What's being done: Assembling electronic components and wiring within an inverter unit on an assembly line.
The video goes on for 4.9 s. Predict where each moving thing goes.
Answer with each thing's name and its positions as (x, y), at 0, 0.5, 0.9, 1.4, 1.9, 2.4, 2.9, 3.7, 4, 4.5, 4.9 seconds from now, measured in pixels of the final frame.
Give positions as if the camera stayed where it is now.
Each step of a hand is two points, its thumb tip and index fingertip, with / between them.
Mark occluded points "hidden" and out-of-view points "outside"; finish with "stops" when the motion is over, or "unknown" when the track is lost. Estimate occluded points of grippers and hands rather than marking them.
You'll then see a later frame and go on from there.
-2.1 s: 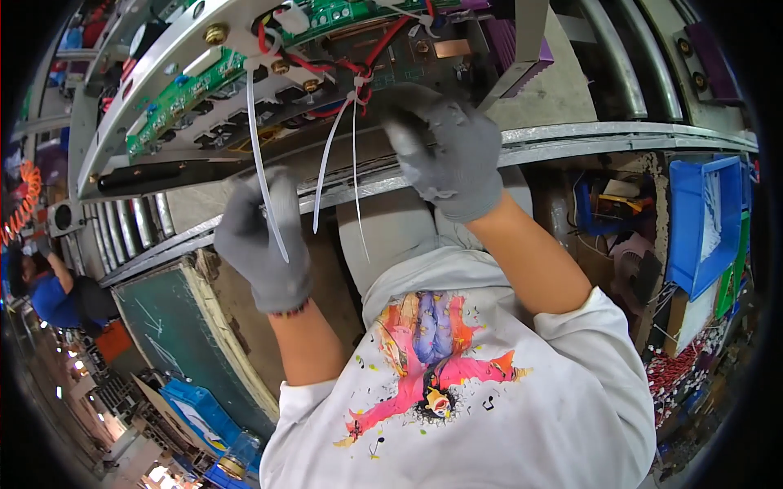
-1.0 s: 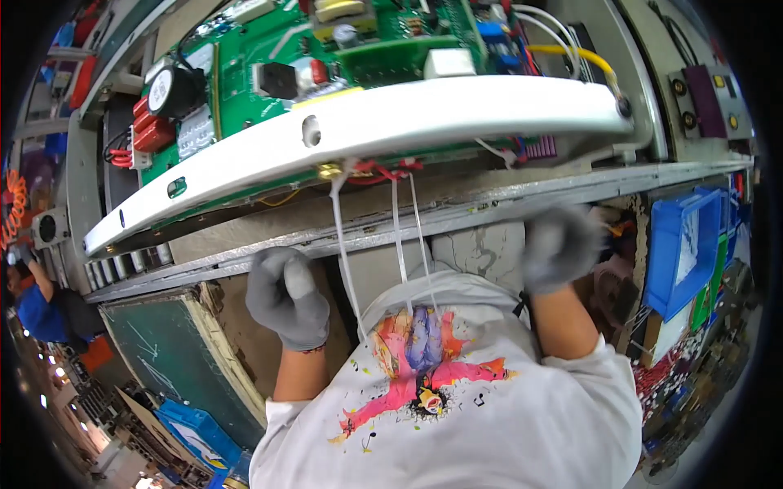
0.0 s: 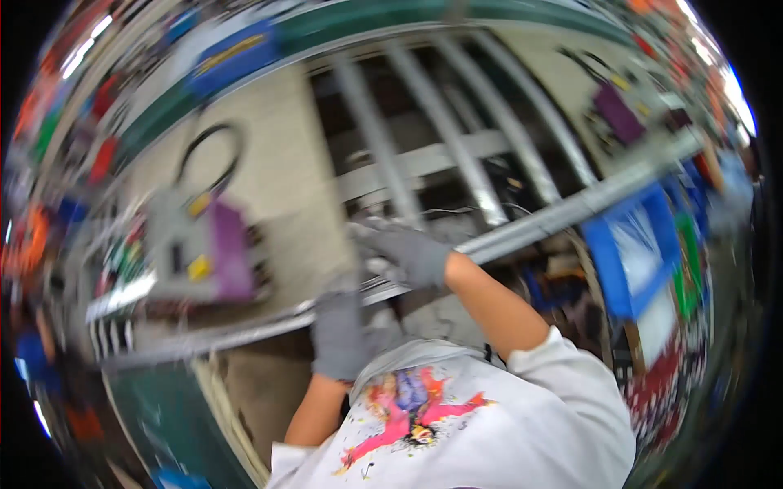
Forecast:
open inverter unit with purple front trim: (184, 251) (126, 289) (110, 291) stops
open inverter unit with purple front trim: (626, 108) (626, 108) (621, 108) (552, 113) (454, 136) (430, 156) (370, 177) (358, 168) stops
beige pallet board: (251, 196) (175, 211) (141, 215) stops
beige pallet board: (581, 92) (584, 78) (576, 80) (510, 121) (472, 210) (545, 148) (510, 142) (317, 83) stops
long white zip tie: hidden hidden hidden hidden hidden hidden hidden hidden hidden (301, 85) (331, 119)
left hand: (381, 323)/(358, 285) (256, 312)/(227, 308) (250, 278)/(224, 268) (460, 239)/(458, 199) (304, 211)/(303, 185) (216, 249)/(228, 214) (227, 276)/(211, 252) (263, 236)/(253, 190) (274, 203)/(271, 183) (270, 208)/(268, 192) (257, 210)/(269, 183)
right hand: (379, 256)/(358, 224) (582, 135)/(593, 145) (549, 152)/(556, 157) (440, 231)/(443, 206) (603, 117)/(599, 109) (535, 145)/(525, 132) (645, 228)/(640, 218) unknown

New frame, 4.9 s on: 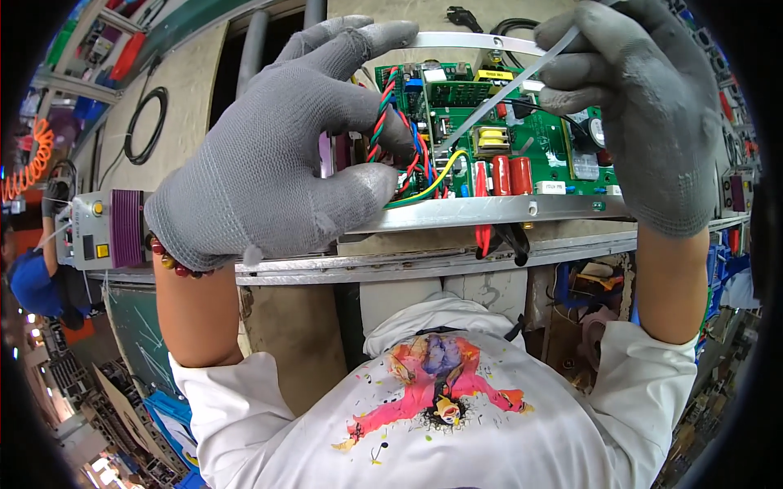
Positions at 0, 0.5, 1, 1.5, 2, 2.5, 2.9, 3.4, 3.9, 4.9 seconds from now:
long white zip tie: (514, 86) (505, 116) (469, 164) (502, 170) (480, 155) (455, 147) (424, 138) (364, 124) (435, 151) (411, 154)
left hand: (373, 177)/(396, 138) (380, 171)/(397, 138) (340, 182)/(366, 146) (335, 160)/(368, 138) (349, 181)/(359, 146) (341, 152)/(383, 99) (279, 154)/(306, 83) (300, 97)/(366, 73) (388, 182)/(367, 140) (360, 164)/(368, 140)
right hand: (592, 15)/(585, 15) (545, 40)/(545, 33) (568, 157)/(541, 135) (576, 171)/(568, 155) (561, 144)/(550, 132) (494, 143)/(496, 142) (485, 157)/(467, 139) (448, 135)/(459, 112) (467, 144)/(438, 123) (462, 146)/(433, 85)

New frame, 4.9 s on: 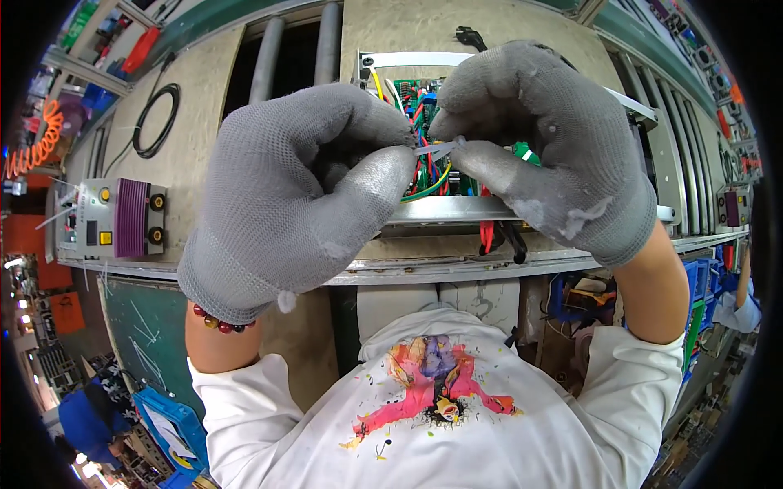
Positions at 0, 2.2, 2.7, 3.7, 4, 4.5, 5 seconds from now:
long white zip tie: (434, 149) outside (389, 25) stops
long white zip tie: hidden hidden hidden hidden (465, 224) (462, 241) (446, 255)
left hand: (380, 163)/(387, 143) (365, 134)/(359, 112) (470, 165)/(457, 114) (439, 223)/(450, 216) (432, 225)/(444, 228) (452, 243)/(437, 238) (366, 279)/(403, 252)
right hand: (469, 152)/(448, 98) (349, 97)/(360, 78) (684, 293)/(686, 283) (712, 198)/(705, 131) (509, 161)/(521, 144) (530, 133)/(537, 120) (478, 159)/(479, 165)

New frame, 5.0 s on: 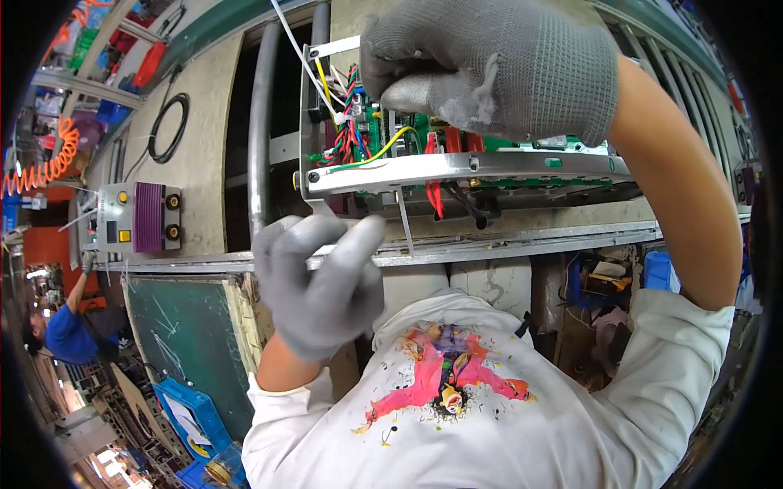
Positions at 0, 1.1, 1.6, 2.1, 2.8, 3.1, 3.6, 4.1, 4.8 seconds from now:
long white zip tie: (404, 218) (425, 182) (402, 141) (413, 159) (379, 104) (355, 63) (289, 109) (232, 161) (232, 161)
left hand: (344, 250)/(370, 219) (436, 215)/(435, 190) (395, 171)/(391, 147) (405, 165)/(323, 125) (392, 157)/(382, 131) (400, 155)/(388, 124) (352, 167)/(344, 124) (456, 292)/(449, 259) (463, 288)/(472, 266)
right hand: (426, 119)/(434, 126) (402, 97)/(387, 70) (427, 140)/(393, 115) (449, 143)/(413, 133) (395, 70)/(387, 95) (430, 170)/(422, 137) (418, 273)/(419, 259) (681, 295)/(682, 290) (490, 285)/(491, 279)

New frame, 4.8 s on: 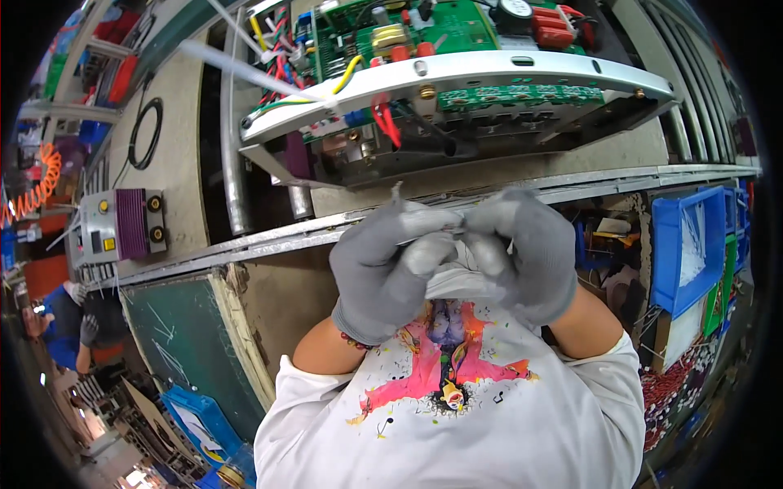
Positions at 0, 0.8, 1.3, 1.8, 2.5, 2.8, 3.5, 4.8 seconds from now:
long white zip tie: (460, 230) (355, 235) (354, 192) (353, 142) (364, 104) (371, 138) (431, 123) (400, 158)
left hand: (440, 245)/(447, 219) (350, 251)/(351, 233) (388, 159)/(379, 138) (340, 178)/(331, 158) (373, 139)/(331, 110) (352, 173)/(338, 154) (435, 163)/(419, 147) (382, 188)/(308, 122)
right hand: (473, 238)/(471, 229) (421, 296)/(419, 269) (571, 175)/(582, 108) (473, 89)/(385, 17) (448, 136)/(362, 69) (374, 177)/(294, 110) (477, 88)/(402, 23) (453, 162)/(442, 144)

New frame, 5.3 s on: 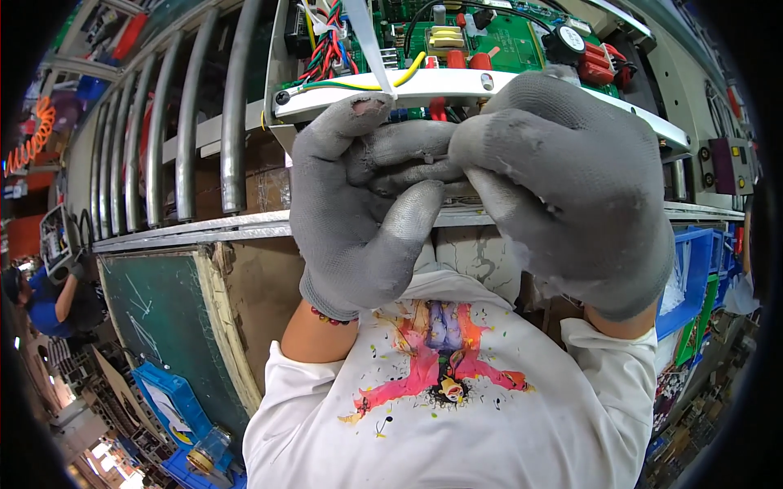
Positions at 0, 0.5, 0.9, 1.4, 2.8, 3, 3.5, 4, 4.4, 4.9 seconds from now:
open inverter unit with purple front trim: (471, 73) (471, 73) (471, 73) (471, 73) (530, 70) (467, 84) (487, 84) (506, 112) stops
long white zip tie: (434, 159) (460, 166) (446, 150) (476, 195) hidden hidden (333, 94) stops
thin white zip tie: hidden hidden hidden hidden hidden hidden hidden hidden (573, 196) (514, 205)
left hand: (426, 193)/(360, 99) (453, 179)/(361, 73) (449, 193)/(284, 94) (533, 274)/(531, 215) (328, 73)/(293, 39) (311, 74)/(269, 33) (328, 107)/(268, 52) (529, 159)/(409, 103) (437, 159)/(409, 138) (434, 159)/(387, 145)
right hand: (493, 159)/(481, 142) (491, 178)/(480, 166) (458, 198)/(443, 170) (459, 146)/(472, 124) (519, 121)/(532, 128) (616, 290)/(621, 287) (687, 325)/(691, 322) (695, 363)/(703, 337) (588, 221)/(587, 189) (506, 197)/(504, 162)

